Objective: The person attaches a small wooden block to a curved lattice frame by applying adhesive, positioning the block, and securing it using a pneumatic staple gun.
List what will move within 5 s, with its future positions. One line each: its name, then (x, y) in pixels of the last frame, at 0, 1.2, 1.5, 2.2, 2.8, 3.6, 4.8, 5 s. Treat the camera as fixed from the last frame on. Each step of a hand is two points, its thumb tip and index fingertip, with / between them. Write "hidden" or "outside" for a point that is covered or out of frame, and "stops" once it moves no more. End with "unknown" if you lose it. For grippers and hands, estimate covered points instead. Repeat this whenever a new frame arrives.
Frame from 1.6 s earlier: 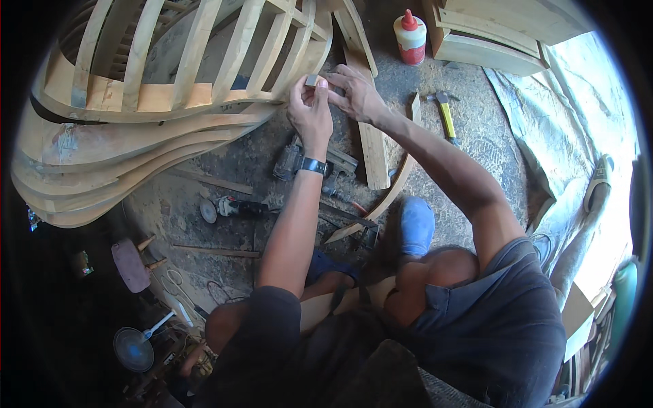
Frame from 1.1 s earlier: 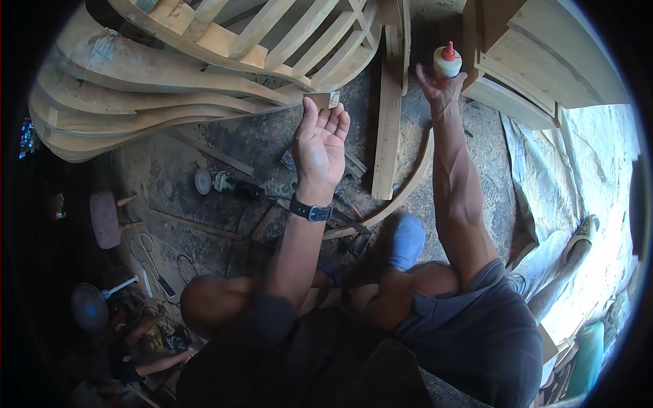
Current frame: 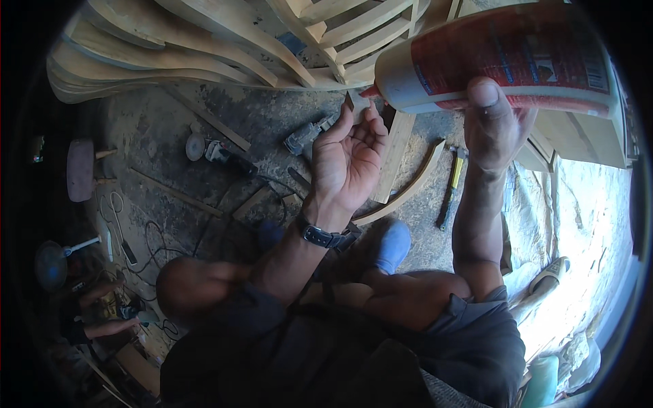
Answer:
small wooden block: (358, 104) (378, 119) (371, 122) (370, 114) stops
red and white glue bottle: (495, 61) (508, 76) (488, 67) (493, 64) (503, 66) (502, 67) (517, 68) (512, 72)
left hand: (338, 105)/(359, 98) (359, 118)/(378, 117) (357, 119)/(375, 119) (351, 113)/(369, 111) (354, 114)/(374, 112) (354, 113)/(375, 106) (376, 115)/(372, 109) (382, 121)/(371, 102)
right hand: (499, 73)/(508, 31) (472, 72)/(475, 45) (453, 75)/(456, 51) (456, 63)/(456, 39) (467, 62)/(465, 43) (493, 51)/(492, 31) (541, 63)/(528, 33) (526, 63)/(508, 36)

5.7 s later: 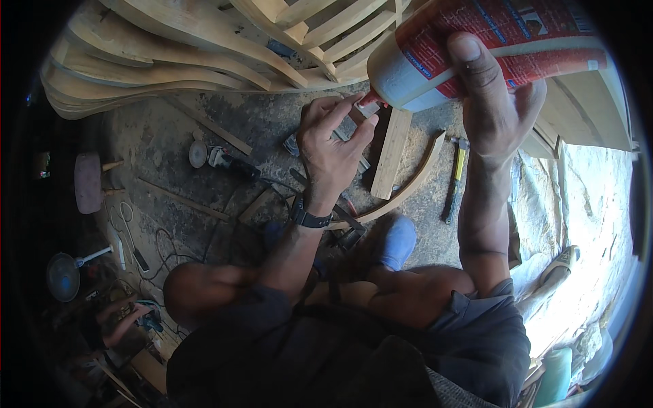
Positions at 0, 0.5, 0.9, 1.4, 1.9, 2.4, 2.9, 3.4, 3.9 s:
small wooden block: (364, 109) (358, 105) (331, 101) (364, 85) (371, 73) (366, 78) (365, 84) (359, 86) (369, 86)
red and white glue bottle: (482, 51) (499, 44) (473, 87) (475, 84) (485, 97) (485, 97) (475, 71) (449, 47) (458, 53)
left hand: (370, 120)/(358, 98) (365, 115)/(351, 92) (340, 105)/(327, 87) (367, 88)/(363, 81) (378, 74)/(372, 66) (369, 79)/(362, 71) (362, 88)/(356, 77) (361, 90)/(359, 80) (370, 89)/(367, 78)
right hand: (478, 53)/(467, 16) (483, 27)/(492, 17) (467, 72)/(455, 66) (463, 88)/(455, 79) (405, 87)/(408, 79) (380, 101)/(382, 87) (434, 79)/(458, 66) (416, 56)/(437, 44) (429, 56)/(441, 62)

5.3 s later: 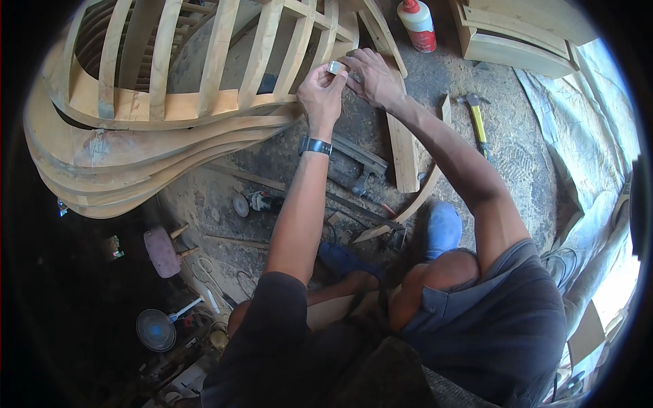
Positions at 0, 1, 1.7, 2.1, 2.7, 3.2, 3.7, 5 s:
right hand: (344, 79)/(341, 61) (336, 74)/(336, 64) (340, 67)/(331, 64) (342, 65)/(332, 62) (345, 61)/(333, 57) (352, 64)/(346, 58) (341, 70)/(335, 74) (339, 188)/(336, 177)

